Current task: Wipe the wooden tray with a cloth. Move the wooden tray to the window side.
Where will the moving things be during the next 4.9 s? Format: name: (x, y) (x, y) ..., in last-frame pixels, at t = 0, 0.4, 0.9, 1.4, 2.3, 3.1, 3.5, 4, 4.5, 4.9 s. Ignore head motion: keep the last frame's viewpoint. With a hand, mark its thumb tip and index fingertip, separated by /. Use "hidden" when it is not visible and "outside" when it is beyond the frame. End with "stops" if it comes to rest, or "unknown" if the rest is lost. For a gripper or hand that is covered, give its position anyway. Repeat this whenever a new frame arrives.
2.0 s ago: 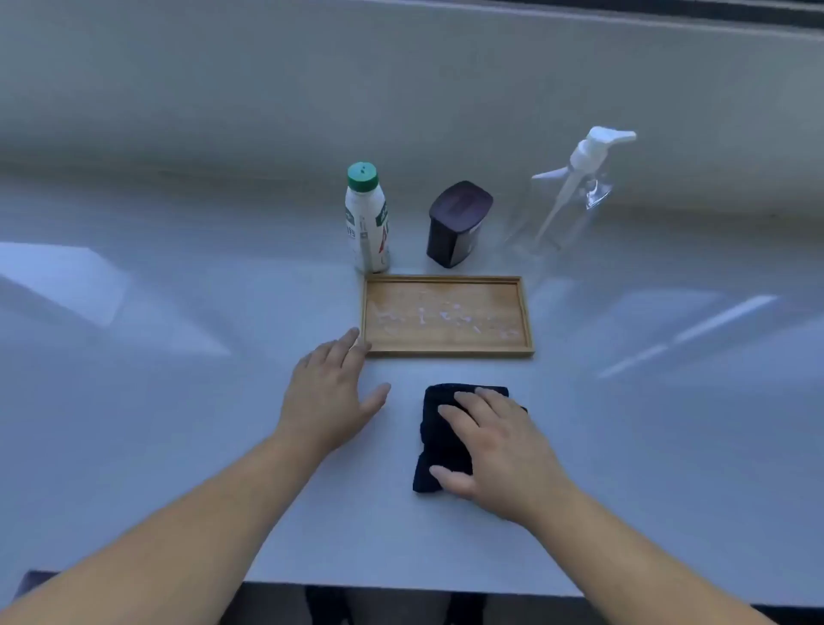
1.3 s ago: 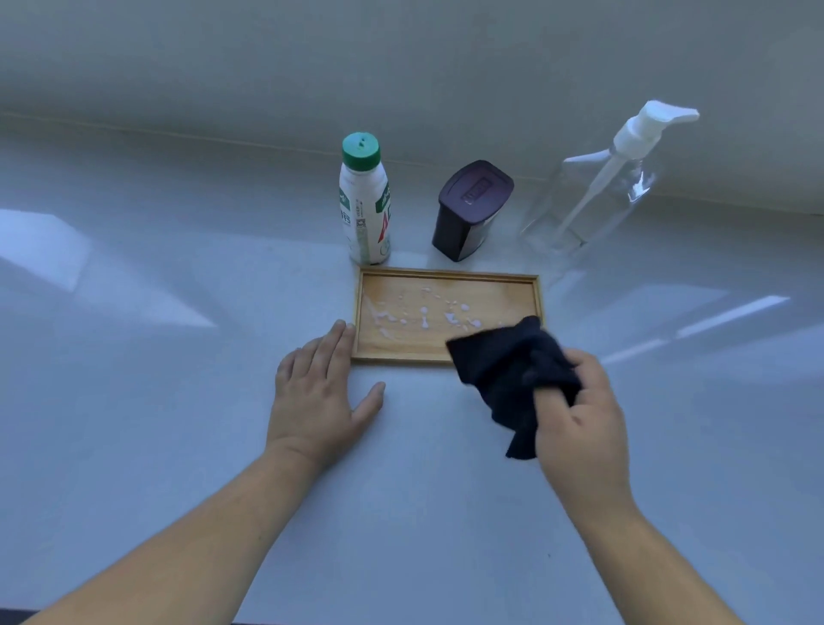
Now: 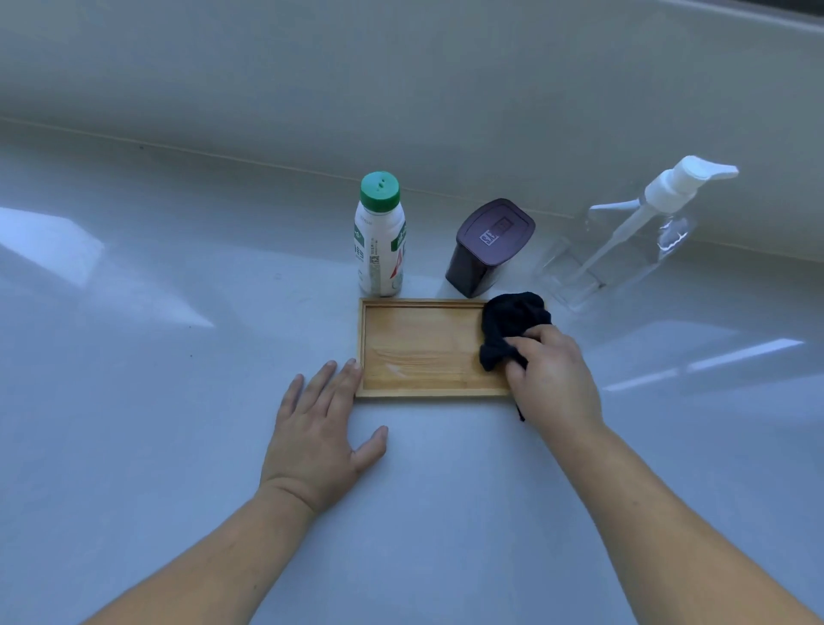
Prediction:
black cloth: (512, 329) (447, 338) (500, 346) (396, 334) (476, 350) (465, 418) (460, 532) (466, 473) stops
wooden tray: (451, 348) (451, 348) (451, 348) (451, 348) (451, 348) (451, 348) (451, 348) (465, 367) (575, 384) (680, 391)
left hand: (378, 427)/(352, 368) (380, 430)/(358, 371) (378, 428)/(356, 371) (380, 428)/(359, 376) (375, 428)/(357, 372) (374, 427)/(360, 372) (381, 419)/(360, 375) (400, 363)/(384, 366) (486, 382)/(476, 382) (606, 384)/(603, 393)
right hand: (518, 361)/(507, 339) (432, 370)/(429, 355) (505, 388)/(502, 371) (382, 369)/(384, 367) (476, 384)/(472, 377) (483, 453)/(472, 426) (471, 522)/(477, 481) (639, 372)/(592, 366) outside/(748, 401) outside

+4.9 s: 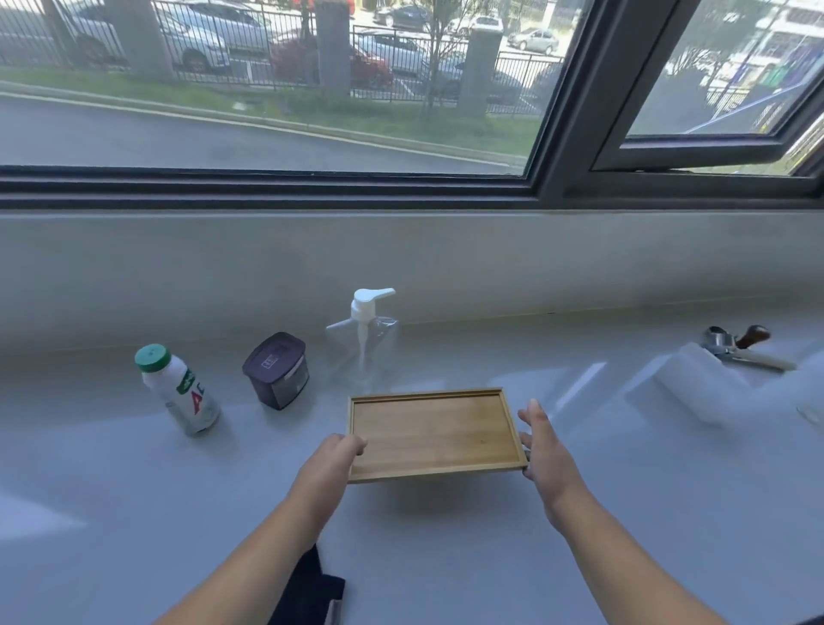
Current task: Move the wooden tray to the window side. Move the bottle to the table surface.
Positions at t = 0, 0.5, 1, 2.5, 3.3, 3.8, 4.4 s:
wooden tray: (434, 434) (485, 391) (479, 354) (471, 341) stops
white bottle with green cap: (179, 389) (179, 389) (179, 389) (179, 389) (179, 389) (175, 388) outside
left hand: (354, 447)/(355, 455) (440, 385)/(438, 399) (448, 338)/(443, 360) (443, 384)/(435, 393) (138, 410)/(81, 396) (182, 381)/(154, 369) outside
right hand: (533, 401)/(516, 404) (581, 350)/(556, 363) (558, 309)/(535, 328) (487, 377)/(481, 375) (197, 424)/(221, 408) (209, 393)/(204, 402) outside

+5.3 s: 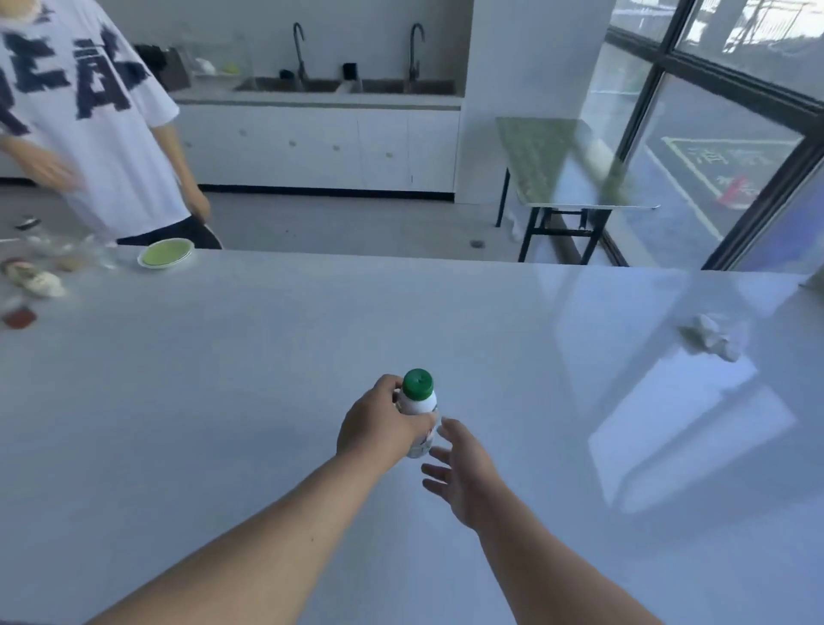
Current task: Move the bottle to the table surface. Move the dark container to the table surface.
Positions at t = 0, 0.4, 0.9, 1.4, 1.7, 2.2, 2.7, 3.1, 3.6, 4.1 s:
white bottle with green cap: (417, 410) (368, 437) (386, 452) stops
dark container with purple lid: hidden hidden hidden hidden hidden hidden hidden outside (790, 505) (467, 370)
left hand: (435, 413)/(410, 394) (384, 439)/(361, 420) (478, 409)/(458, 370) outside outside unknown
right hand: (440, 425)/(431, 436) (386, 445)/(383, 455) (516, 456)/(532, 436) outside unknown

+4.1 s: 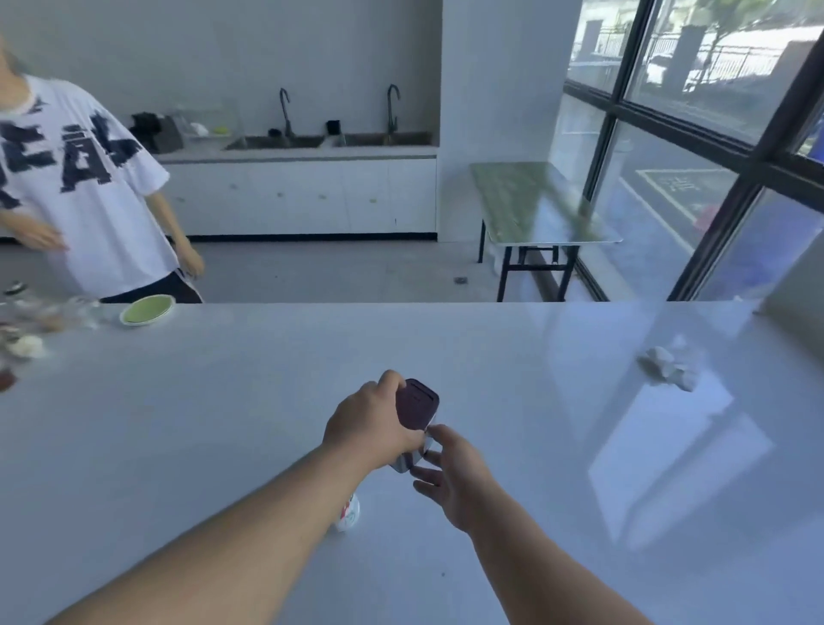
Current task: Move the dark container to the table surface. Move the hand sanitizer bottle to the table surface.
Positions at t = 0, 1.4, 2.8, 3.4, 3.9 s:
dark container with purple lid: (413, 419) (376, 427) stops
left hand: (427, 432)/(401, 387) (552, 428)/(522, 370) unknown
right hand: (428, 436)/(414, 438) (594, 451)/(628, 428) unknown

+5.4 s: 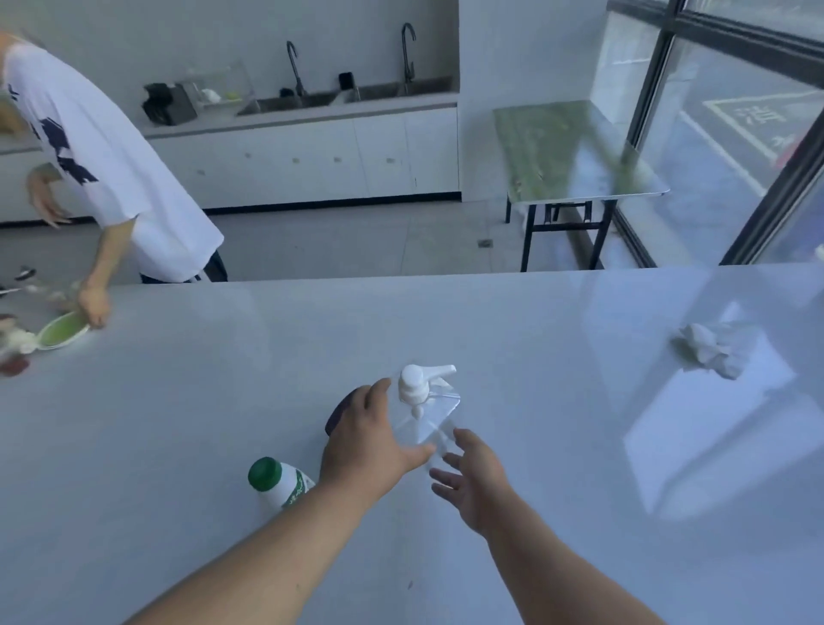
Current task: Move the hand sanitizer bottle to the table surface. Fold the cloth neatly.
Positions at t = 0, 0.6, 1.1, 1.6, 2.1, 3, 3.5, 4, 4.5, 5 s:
clear pump sanitizer bottle: (426, 415) (424, 424) (414, 447) (414, 447) hidden hidden hidden hidden hidden hidden
left hand: (435, 444)/(385, 379) (437, 452)/(379, 389) (456, 603)/(431, 522) unknown
right hand: (455, 435)/(450, 438) (454, 444)/(454, 449) (541, 608)/(588, 556) unknown

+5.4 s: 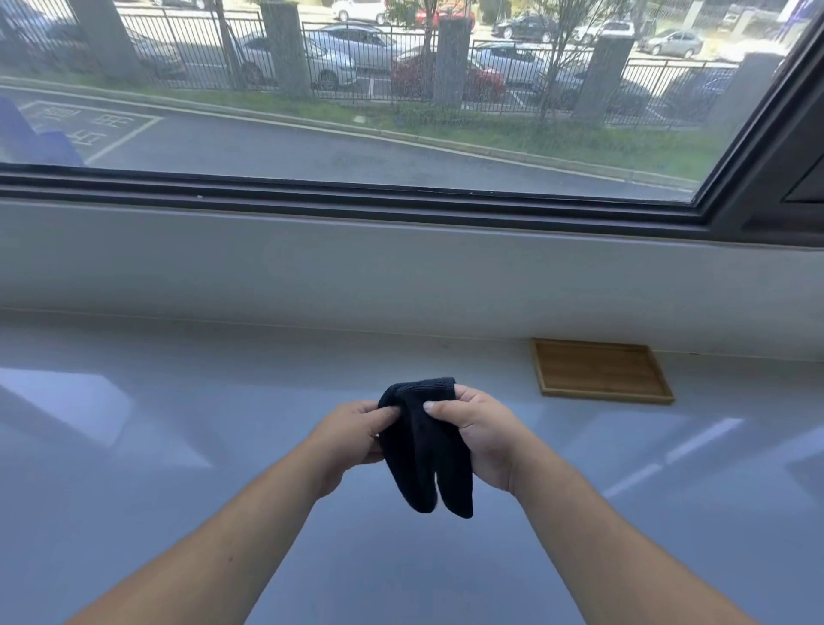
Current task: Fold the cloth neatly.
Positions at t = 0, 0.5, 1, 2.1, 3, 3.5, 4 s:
black cloth: (426, 442) (413, 424) (407, 419) (436, 422) (427, 415) (434, 397) (418, 432)
left hand: (399, 409)/(410, 421) (330, 398)/(332, 387) (332, 404)/(323, 414) (404, 440)/(404, 433) (419, 368)/(399, 374) (406, 379)/(411, 401) (403, 441)/(394, 442)
right hand: (428, 409)/(412, 403) (482, 400)/(492, 375) (486, 414)/(488, 424) (452, 403)/(441, 402) (437, 421)/(421, 425) (442, 401)/(427, 389) (435, 439)/(432, 421)

